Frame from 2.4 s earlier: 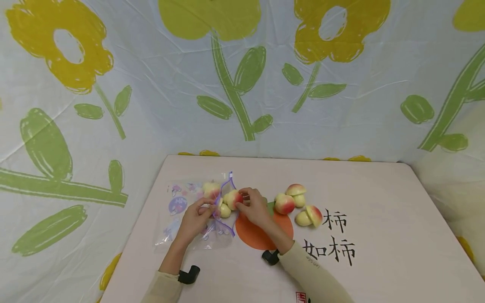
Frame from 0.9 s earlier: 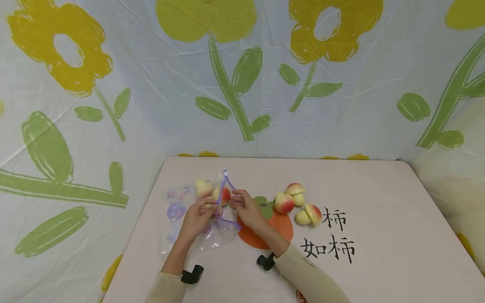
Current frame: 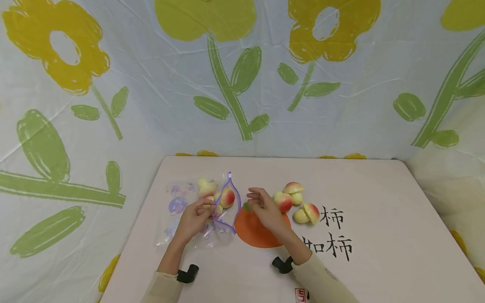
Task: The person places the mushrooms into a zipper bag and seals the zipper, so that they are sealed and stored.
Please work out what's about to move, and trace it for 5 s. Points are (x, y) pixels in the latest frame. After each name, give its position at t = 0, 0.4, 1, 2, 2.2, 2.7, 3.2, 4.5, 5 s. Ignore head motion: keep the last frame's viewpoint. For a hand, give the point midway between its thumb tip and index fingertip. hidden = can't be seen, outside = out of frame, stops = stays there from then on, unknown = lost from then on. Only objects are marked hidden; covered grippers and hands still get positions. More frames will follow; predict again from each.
red-capped yellow toy mushroom: (307, 214) (307, 214) (307, 214) (307, 214) (307, 214) (307, 214) (306, 214) (307, 209) (295, 198)
right hand: (250, 196) (263, 195) (293, 192) (319, 198) (317, 202) (313, 208) (313, 212) (315, 206) (303, 198)

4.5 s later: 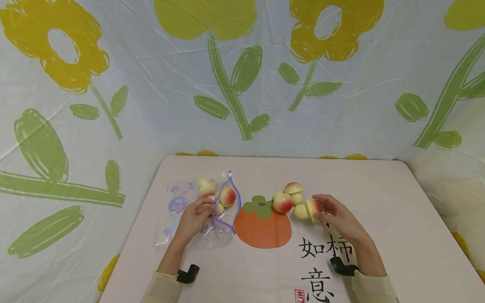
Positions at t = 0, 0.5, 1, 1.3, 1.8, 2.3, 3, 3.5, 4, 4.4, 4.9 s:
red-capped yellow toy mushroom: (308, 210) (295, 200) (267, 197) (252, 194) (239, 194) (234, 195) (230, 195) (225, 194) (220, 191) (219, 190) (219, 195)
right hand: (315, 207) (304, 198) (273, 196) (255, 192) (243, 192) (239, 194) (234, 194) (236, 193) (232, 194) (230, 197) (229, 204)

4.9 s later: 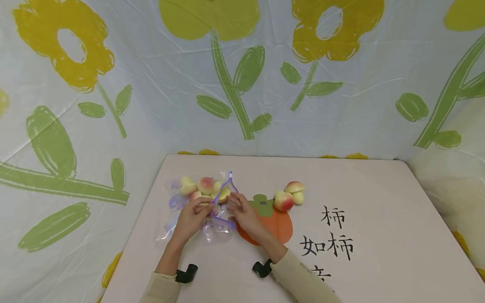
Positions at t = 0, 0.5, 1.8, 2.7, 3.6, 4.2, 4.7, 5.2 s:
red-capped yellow toy mushroom: (296, 192) (296, 192) (296, 192) (296, 192) (295, 191) (299, 187) (294, 185) (277, 186)
right hand: (231, 202) (243, 198) (307, 185) (300, 189) (300, 190) (304, 186) (299, 184) (281, 186)

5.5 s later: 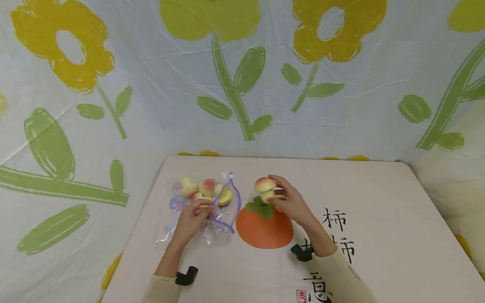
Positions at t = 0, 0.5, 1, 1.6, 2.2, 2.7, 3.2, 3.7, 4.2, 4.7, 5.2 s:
red-capped yellow toy mushroom: (265, 189) (244, 194) (238, 199) (234, 200) (228, 200) (225, 199) (219, 207) stops
right hand: (268, 188) (247, 193) (242, 197) (238, 198) (233, 197) (231, 198) (226, 202) (235, 203) (252, 203) (272, 199) (290, 192)

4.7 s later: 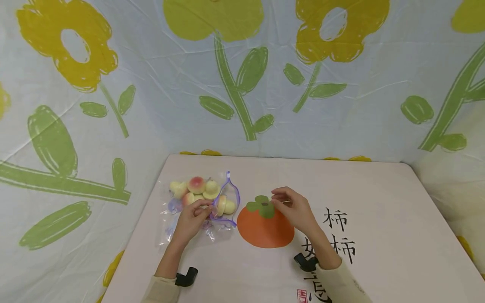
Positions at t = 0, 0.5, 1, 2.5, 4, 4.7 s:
red-capped yellow toy mushroom: (285, 202) (285, 202) (285, 202) (284, 202) (245, 198) (229, 197)
right hand: (274, 198) (291, 191) (289, 197) (286, 200) (246, 197) (236, 198)

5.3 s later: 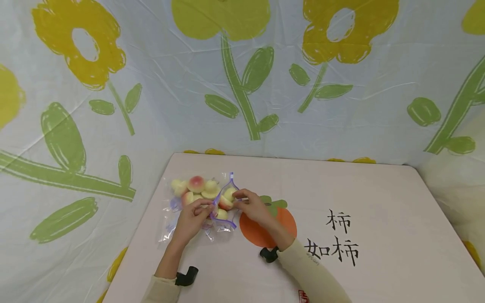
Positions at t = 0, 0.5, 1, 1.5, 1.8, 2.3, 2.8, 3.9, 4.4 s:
left hand: (214, 207) (216, 206) (216, 206) (219, 206) (219, 206) (219, 207) (222, 212) (235, 214) (228, 191)
right hand: (234, 200) (231, 199) (236, 199) (244, 197) (242, 196) (239, 197) (247, 194) (257, 192) (257, 190)

